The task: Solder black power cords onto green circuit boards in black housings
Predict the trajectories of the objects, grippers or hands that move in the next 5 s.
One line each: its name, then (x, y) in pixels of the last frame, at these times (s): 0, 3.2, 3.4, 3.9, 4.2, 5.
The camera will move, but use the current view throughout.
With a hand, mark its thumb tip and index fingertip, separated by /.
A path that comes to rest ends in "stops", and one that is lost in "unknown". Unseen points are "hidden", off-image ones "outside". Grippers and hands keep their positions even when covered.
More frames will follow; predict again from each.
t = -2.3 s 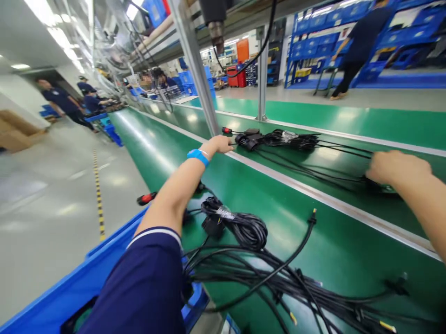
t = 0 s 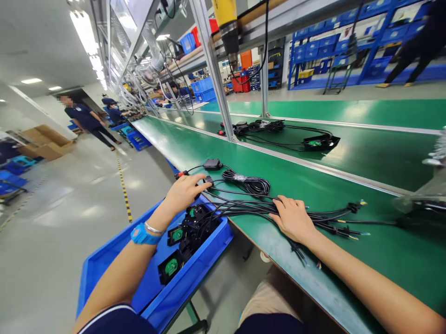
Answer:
black housing with green circuit board: hidden (150, 230) (233, 211) outside outside outside
black housing with green circuit board: hidden (163, 255) (243, 245) outside outside outside
bundle of black power cords: (254, 209) (274, 215) (274, 215) (274, 215) (274, 215) (260, 209)
left hand: (196, 194)/(212, 189) (156, 246)/(156, 250) (235, 231)/(234, 230) outside (399, 256)/(395, 251) (309, 210)/(316, 211)

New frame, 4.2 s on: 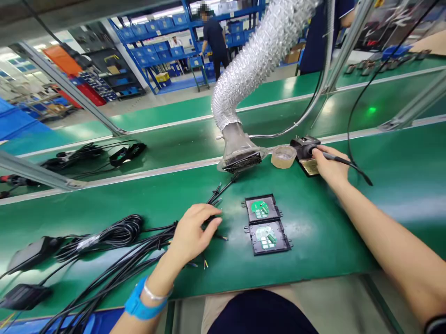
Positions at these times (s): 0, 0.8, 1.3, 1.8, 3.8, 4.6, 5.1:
soldering iron: (332, 157) (282, 225) (291, 226) hidden hidden hidden hidden
bundle of black power cords: (129, 264) (121, 272) (128, 265) (146, 253) stops
single black power cord: hidden hidden (186, 229) (228, 225) (200, 248) (196, 268) (167, 277)
left hand: (221, 219)/(223, 214) (168, 227)/(178, 221) (209, 219)/(202, 212) (246, 223)/(247, 220) (262, 234)/(262, 228) (235, 216)/(242, 222) (263, 235)/(261, 237)
right hand: (316, 149)/(319, 148) (270, 232)/(267, 221) (274, 227)/(272, 219) unknown

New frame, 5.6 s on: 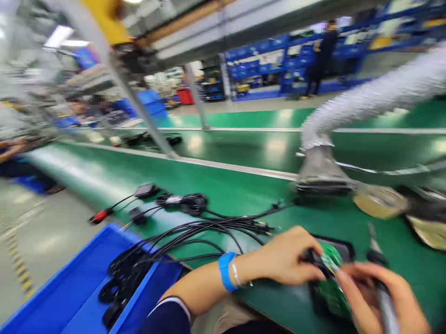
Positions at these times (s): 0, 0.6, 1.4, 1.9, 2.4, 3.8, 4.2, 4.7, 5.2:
black housing with green circuit board: (331, 255) (331, 255) (323, 247) (322, 242) stops
soldering iron: hidden outside (380, 285) (389, 302) (372, 294) (369, 301) (365, 303) (384, 304) (386, 300)
single black power cord: (216, 257) (268, 226) (265, 222) (262, 221) stops
left hand: (326, 279)/(327, 265) (324, 252)/(325, 255) (309, 246)/(315, 247) (307, 245)/(308, 249) stops

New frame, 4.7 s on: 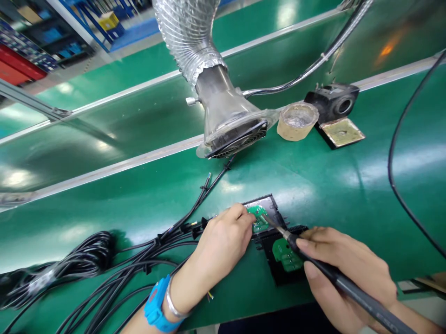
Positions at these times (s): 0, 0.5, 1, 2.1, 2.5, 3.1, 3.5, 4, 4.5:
soldering iron: (334, 276) (335, 270) (335, 268) (335, 265) (336, 263) (330, 274) (342, 271) (316, 245) (307, 247)
left hand: (249, 223)/(254, 222) (248, 223)/(252, 222) (249, 228)/(254, 230) (250, 228)/(253, 229) (250, 228)/(254, 229) (251, 228)/(254, 228) (251, 226)/(254, 228) (253, 226)/(254, 227) (256, 228)/(258, 231)
right hand: (314, 263)/(299, 249) (307, 260)/(295, 254) (306, 259)/(295, 255) (305, 258)/(294, 249) (306, 256)/(295, 247) (304, 255)/(297, 260) (315, 262)/(307, 256) (290, 230)/(280, 217) (280, 232)/(274, 220)

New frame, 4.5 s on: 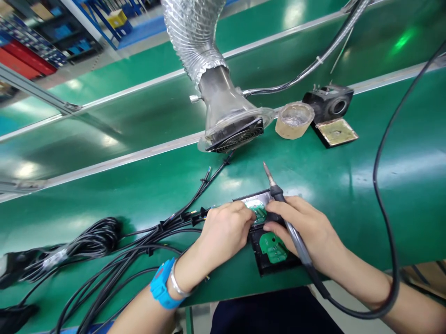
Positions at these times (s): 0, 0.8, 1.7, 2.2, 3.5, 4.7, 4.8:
soldering iron: (294, 234) (338, 204) (333, 213) (351, 202) (389, 205) (337, 224) (337, 224)
right hand: (271, 221)/(266, 209) (315, 208)/(306, 206) (300, 221)/(301, 220) (334, 210)/(335, 197) (343, 194)/(353, 174) (302, 224)/(293, 221) (304, 225)/(292, 221)

